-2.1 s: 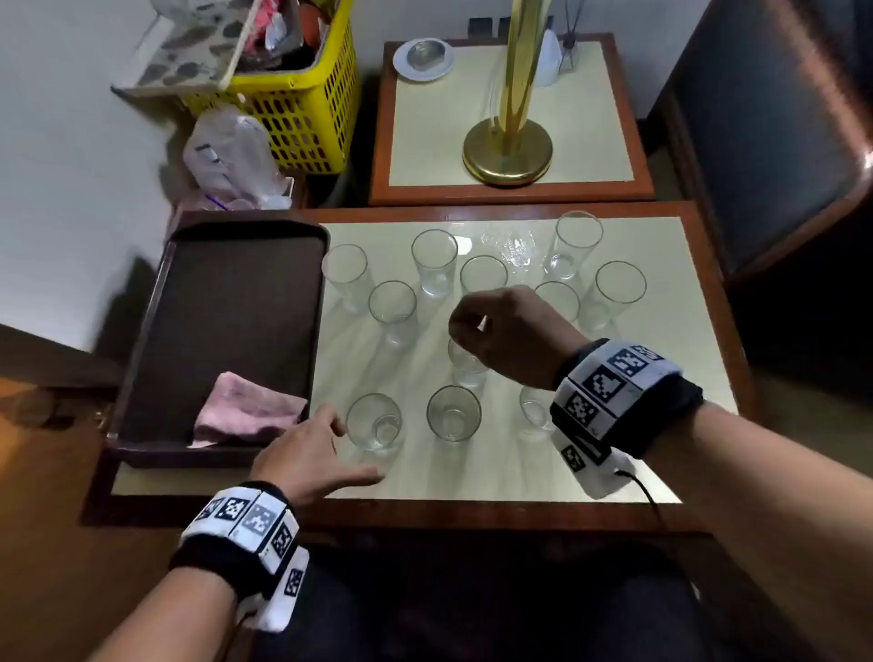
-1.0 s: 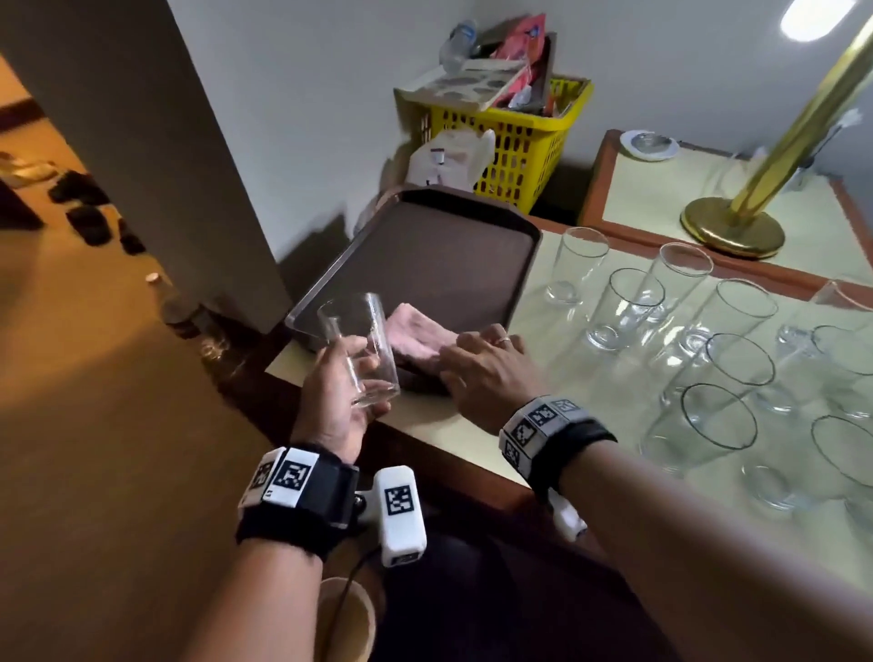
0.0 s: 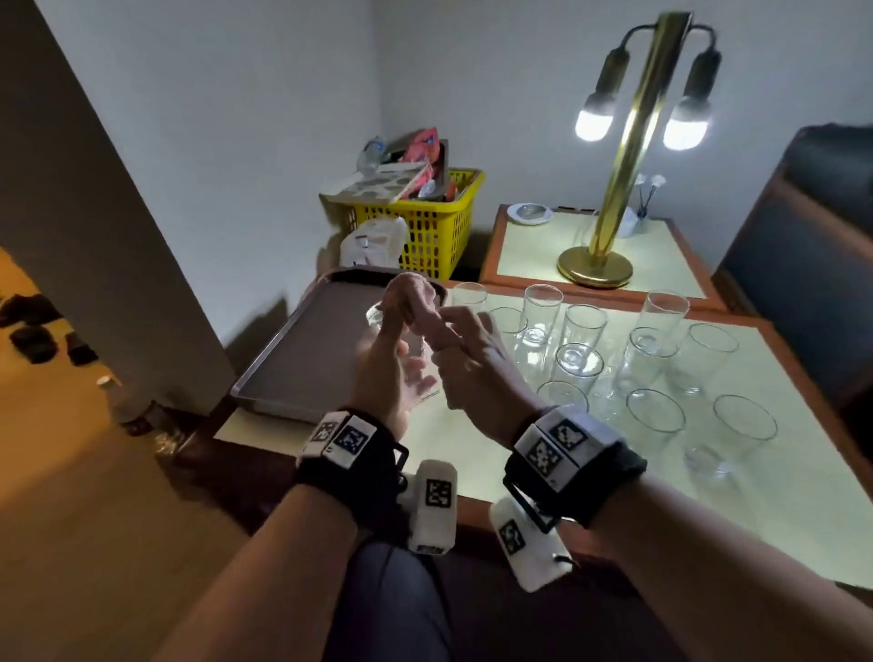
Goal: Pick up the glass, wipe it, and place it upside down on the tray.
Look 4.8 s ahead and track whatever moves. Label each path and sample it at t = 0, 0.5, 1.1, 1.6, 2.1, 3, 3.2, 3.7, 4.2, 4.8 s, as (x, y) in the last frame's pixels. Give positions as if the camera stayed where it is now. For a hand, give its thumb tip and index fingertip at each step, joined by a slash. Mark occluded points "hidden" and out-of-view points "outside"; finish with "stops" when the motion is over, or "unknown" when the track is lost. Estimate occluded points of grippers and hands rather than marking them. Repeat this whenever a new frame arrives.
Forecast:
clear drinking glass: (400, 341) (491, 368) (504, 272) (488, 298) (491, 342) (536, 382) (569, 397) (546, 392) (518, 376) (522, 383)
pink cloth: (412, 300) (506, 334) (513, 264) (503, 262) (518, 313) (562, 341) (599, 326) (565, 328) (528, 338) (533, 347)
left hand: (394, 292)/(425, 318) (457, 312)/(500, 344) (519, 217)/(504, 275) (483, 246)/(501, 288) (487, 284)/(509, 321) (526, 311)/(551, 350) (586, 343)/(560, 364) (558, 349)/(548, 376) (510, 319)/(526, 361) (505, 329)/(530, 364)
right hand: (433, 333)/(420, 327) (526, 361)/(507, 333) (517, 274)/(502, 263) (517, 265)/(502, 260) (535, 325)/(516, 314) (594, 360)/(568, 340) (608, 352)/(590, 328) (581, 348)/(558, 339) (552, 356)/(533, 344) (553, 359)/(538, 342)

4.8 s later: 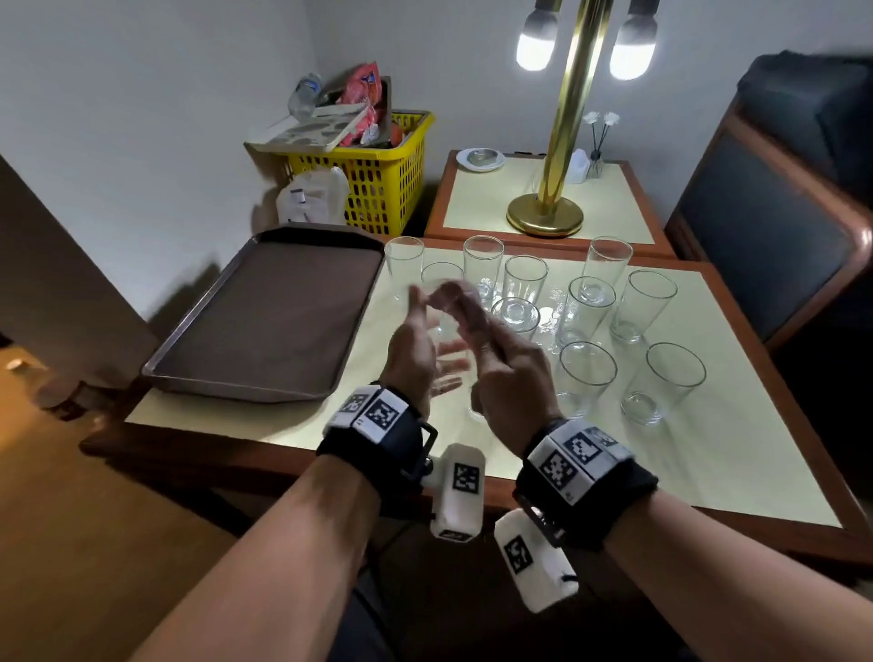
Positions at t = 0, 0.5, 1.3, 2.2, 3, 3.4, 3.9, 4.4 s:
clear drinking glass: (447, 344) (444, 318) (454, 312) (457, 319) (428, 329) (433, 342) (405, 326) (452, 330)
pink cloth: (458, 304) (475, 270) (481, 252) (471, 250) (441, 290) (444, 293) (426, 289) (462, 264)
left hand: (426, 286)/(458, 323) (442, 262)/(442, 297) (451, 275)/(456, 294) (449, 264)/(469, 303) (414, 254)/(445, 308) (424, 285)/(443, 327) (393, 265)/(419, 305) (475, 335)/(449, 324)
right hand: (474, 317)/(458, 299) (479, 295)/(459, 275) (488, 268)/(471, 264) (488, 274)/(474, 260) (463, 319)/(444, 303) (464, 313)/(447, 298) (446, 314)/(429, 291) (479, 280)/(461, 276)

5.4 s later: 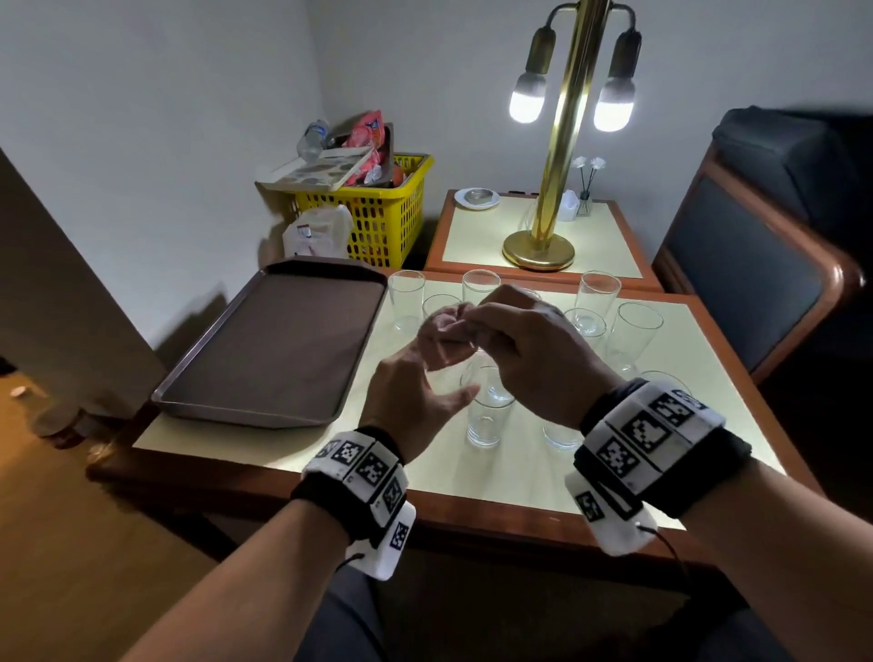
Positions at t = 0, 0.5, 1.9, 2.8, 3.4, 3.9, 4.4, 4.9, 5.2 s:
clear drinking glass: (447, 358) (462, 358) (410, 330) (434, 345) (427, 321) (430, 335) (430, 331) (422, 323) (418, 327)
pink cloth: (446, 334) (475, 326) (425, 349) (431, 349) (423, 321) (423, 338) (431, 338) (423, 330) (420, 339)
left hand: (480, 386)/(455, 325) (486, 383)/(460, 326) (423, 302)/(377, 325) (422, 296)/(398, 311) (431, 292)/(397, 280) (421, 287)/(393, 305) (427, 288)/(399, 298) (418, 283)/(402, 287) (418, 290)/(387, 296)
right hand: (477, 328)/(459, 326) (499, 320)/(483, 318) (438, 398)/(429, 362) (463, 393)/(396, 329) (427, 394)/(403, 309) (450, 377)/(393, 315) (451, 383)/(394, 313) (422, 394)/(395, 311) (430, 386)/(385, 310)

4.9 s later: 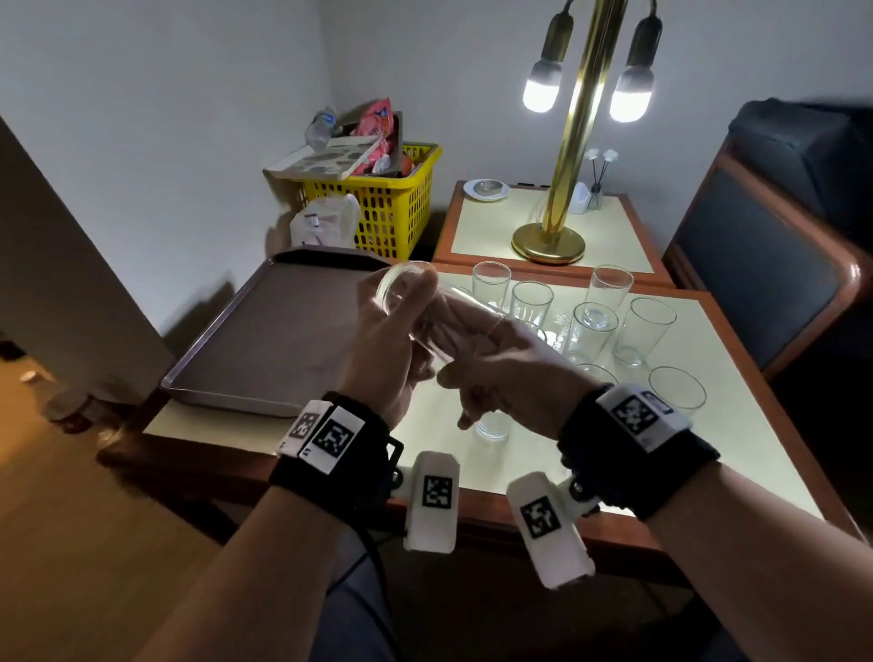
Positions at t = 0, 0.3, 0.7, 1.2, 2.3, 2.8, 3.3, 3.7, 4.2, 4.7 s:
clear drinking glass: (436, 314) (432, 318) (420, 301) (416, 273) (392, 281) (376, 295) (356, 283) (325, 283) (319, 289) (228, 285)
pink cloth: (439, 321) (435, 330) (424, 310) (420, 282) (395, 289) (372, 303) (359, 296) (329, 294) (316, 294) (288, 342)
left hand: (435, 273)/(416, 277) (434, 280)/(401, 286) (426, 260)/(400, 268) (418, 235)/(383, 240) (389, 240)/(370, 243) (359, 236)/(341, 260) (346, 250)/(329, 248) (317, 246)/(301, 247) (306, 247)/(322, 264) (228, 240)/(212, 256)
right hand: (437, 385)/(411, 301) (444, 377)/(401, 300) (429, 361)/(393, 286) (426, 334)/(393, 259) (405, 345)/(368, 265) (399, 340)/(325, 289) (365, 345)/(329, 267) (336, 351)/(298, 275) (335, 348)/(296, 280) (316, 355)/(299, 353)

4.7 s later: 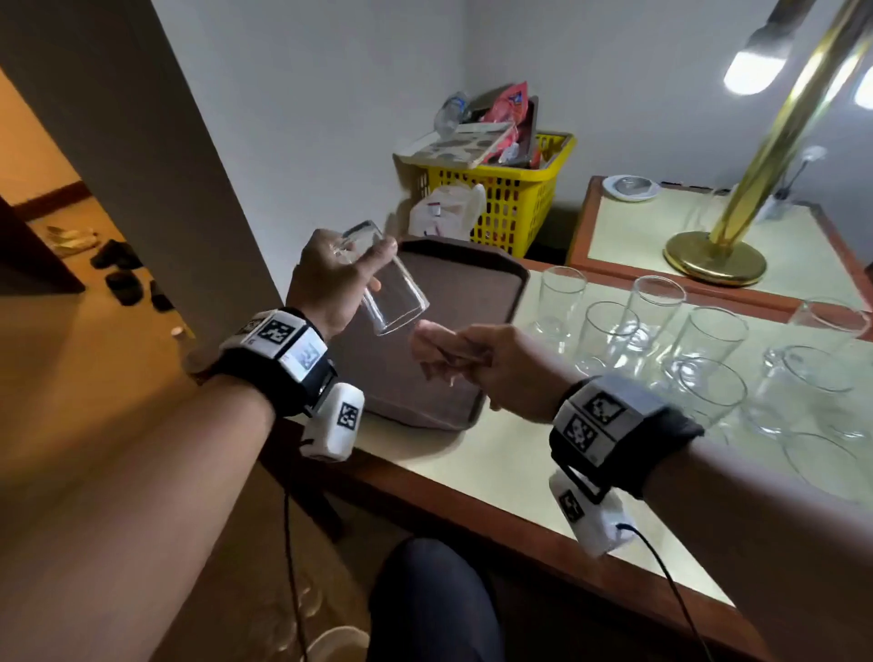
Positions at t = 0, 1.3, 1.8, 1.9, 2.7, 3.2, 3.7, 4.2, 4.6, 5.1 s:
clear drinking glass: (382, 278) (390, 248) (401, 273) (405, 273) (412, 262) (420, 272) stops
clear drinking glass: (678, 444) (678, 444) (678, 444) (678, 444) (678, 444) (678, 444) (666, 431) (638, 398) (720, 416) (736, 408)
pink cloth: (436, 349) (445, 430) (460, 392) (460, 392) (481, 382) (679, 559) (709, 553) (766, 431) (786, 382) (788, 378)
dark brown tray: (416, 332) (430, 369) stops
left hand: (393, 230)/(368, 245) (411, 233)/(372, 217) (417, 269)/(388, 246) (419, 270)/(393, 247) (428, 256)/(402, 216) (659, 463)/(615, 425) (733, 445)/(652, 404) (679, 427)/(615, 389) (756, 328)/(717, 385) (796, 348)/(719, 388)
right hand: (464, 369)/(447, 365) (487, 453)/(449, 423) (516, 411)/(468, 376) (511, 412)/(467, 376) (522, 403)/(489, 391) (756, 602)/(700, 557) (739, 627)/(714, 555) (791, 468)/(778, 431) (813, 396)/(752, 383) (807, 402)/(784, 371)

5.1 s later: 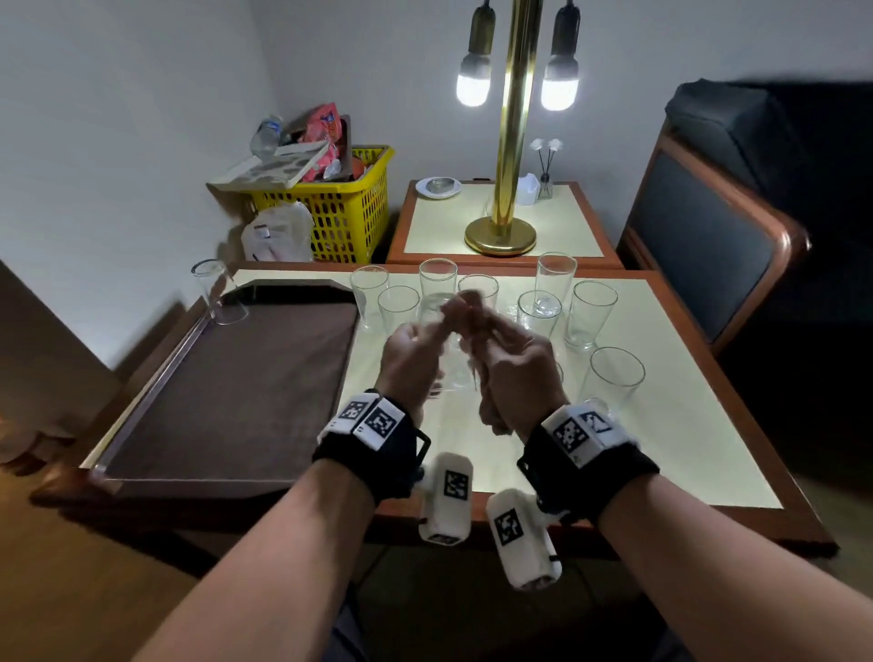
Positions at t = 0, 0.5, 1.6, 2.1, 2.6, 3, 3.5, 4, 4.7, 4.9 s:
clear drinking glass: (445, 344) (454, 364) (432, 362) (463, 369) (459, 384) (456, 377) (463, 374) (441, 361) (450, 373) (434, 369)
pink cloth: (467, 314) (482, 312) (452, 342) (489, 320) (478, 330) (476, 335) (486, 318) (457, 339) (478, 322) (448, 335)
left hand: (454, 291)/(444, 333) (459, 317)/(467, 347) (418, 304)/(448, 346) (466, 332)/(461, 352) (467, 352)/(462, 373) (454, 323)/(458, 360) (466, 336)/(465, 359) (422, 307)/(451, 340) (453, 330)/(462, 351) (409, 309)/(437, 343)
right hand: (480, 327)/(463, 309) (495, 321)/(473, 306) (467, 351)/(448, 340) (487, 331)/(470, 324) (480, 337)/(465, 323) (482, 346)/(459, 337) (485, 329)/(465, 323) (473, 351)/(458, 329) (484, 327)/(466, 332) (462, 344)/(444, 337)

